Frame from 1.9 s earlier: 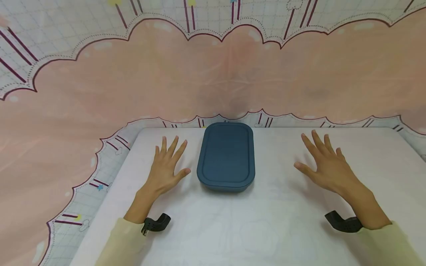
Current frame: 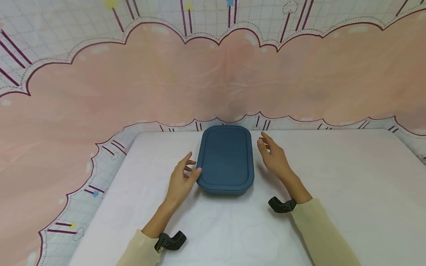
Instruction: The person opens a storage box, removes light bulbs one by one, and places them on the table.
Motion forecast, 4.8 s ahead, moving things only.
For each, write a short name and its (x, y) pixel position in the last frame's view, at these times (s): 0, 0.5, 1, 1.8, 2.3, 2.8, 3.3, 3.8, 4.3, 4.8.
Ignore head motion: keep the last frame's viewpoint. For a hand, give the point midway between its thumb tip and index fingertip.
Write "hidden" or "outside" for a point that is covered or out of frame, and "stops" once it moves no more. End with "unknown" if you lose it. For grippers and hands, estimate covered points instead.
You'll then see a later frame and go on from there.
blue storage box lid: (226, 157) (226, 158) (226, 158) (226, 157) (227, 158) (227, 157) (227, 156) (225, 152) (218, 150) (208, 150)
left hand: (193, 160) (196, 164) (197, 165) (196, 165) (197, 165) (197, 164) (197, 164) (195, 161) (185, 157) (174, 157)
right hand: (256, 136) (249, 136) (245, 138) (245, 138) (245, 138) (246, 137) (246, 135) (247, 130) (242, 128) (233, 129)

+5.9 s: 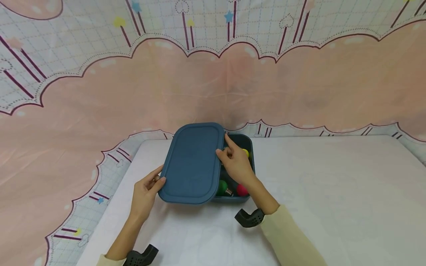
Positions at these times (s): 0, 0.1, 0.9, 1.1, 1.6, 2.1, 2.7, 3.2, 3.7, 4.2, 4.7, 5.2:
blue storage box lid: (193, 163) (192, 163) (184, 167) (182, 168) (180, 170) (180, 172) (180, 172) (180, 173) (178, 173) (173, 173) (166, 172) (158, 171)
left hand: (161, 172) (159, 172) (152, 177) (151, 178) (151, 181) (154, 184) (156, 185) (158, 187) (162, 190) (148, 177) (147, 179) (131, 177)
right hand: (217, 141) (216, 142) (206, 144) (204, 144) (201, 145) (199, 146) (197, 144) (194, 143) (187, 139) (175, 139) (171, 149) (169, 183)

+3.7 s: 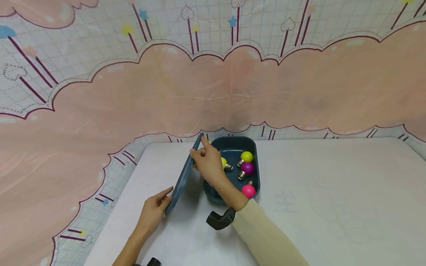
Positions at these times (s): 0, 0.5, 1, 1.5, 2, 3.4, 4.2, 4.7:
blue storage box lid: (184, 175) (179, 174) (172, 173) (165, 173) (161, 175) (168, 180) (169, 177) (169, 175)
left hand: (168, 192) (154, 179) (153, 180) (138, 179) (127, 182) (132, 195) (137, 194) (136, 193)
right hand: (192, 141) (181, 141) (177, 151) (174, 185) (172, 201) (180, 198) (181, 193) (178, 193)

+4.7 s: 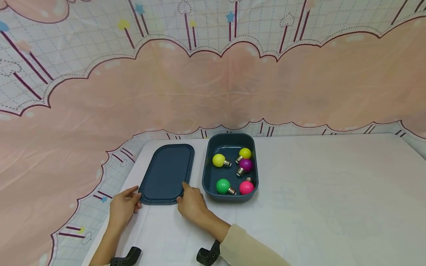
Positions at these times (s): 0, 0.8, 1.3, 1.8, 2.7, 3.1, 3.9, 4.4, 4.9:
green light bulb: (224, 186) (224, 186) (224, 186) (224, 186) (224, 186) (221, 190) (221, 185) (222, 178) (229, 165)
left hand: (135, 190) (164, 171) (194, 175) (203, 178) stops
right hand: (177, 190) (194, 184) (220, 174) (224, 175) (217, 182) (217, 187) (213, 186) (213, 179) (220, 167)

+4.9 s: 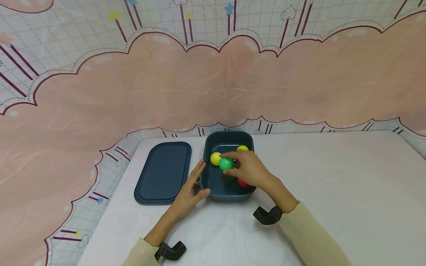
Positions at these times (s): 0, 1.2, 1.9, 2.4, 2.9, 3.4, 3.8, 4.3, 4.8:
green light bulb: (227, 164) (269, 143) (281, 144) (280, 148) (281, 149) (281, 149) (282, 149) (284, 149) (286, 149)
right hand: (218, 166) (261, 141) (274, 141) (274, 145) (275, 146) (276, 147) stops

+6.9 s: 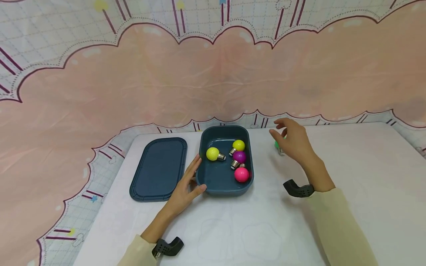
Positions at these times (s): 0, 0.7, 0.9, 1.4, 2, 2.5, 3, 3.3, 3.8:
yellow light bulb: (214, 154) (214, 154) (214, 154) (213, 154) (212, 165) (211, 168) (212, 157) (224, 147) (248, 141)
right hand: (268, 127) (216, 147) (211, 149) (207, 152) (206, 163) (204, 167) (205, 158) (217, 148) (242, 141)

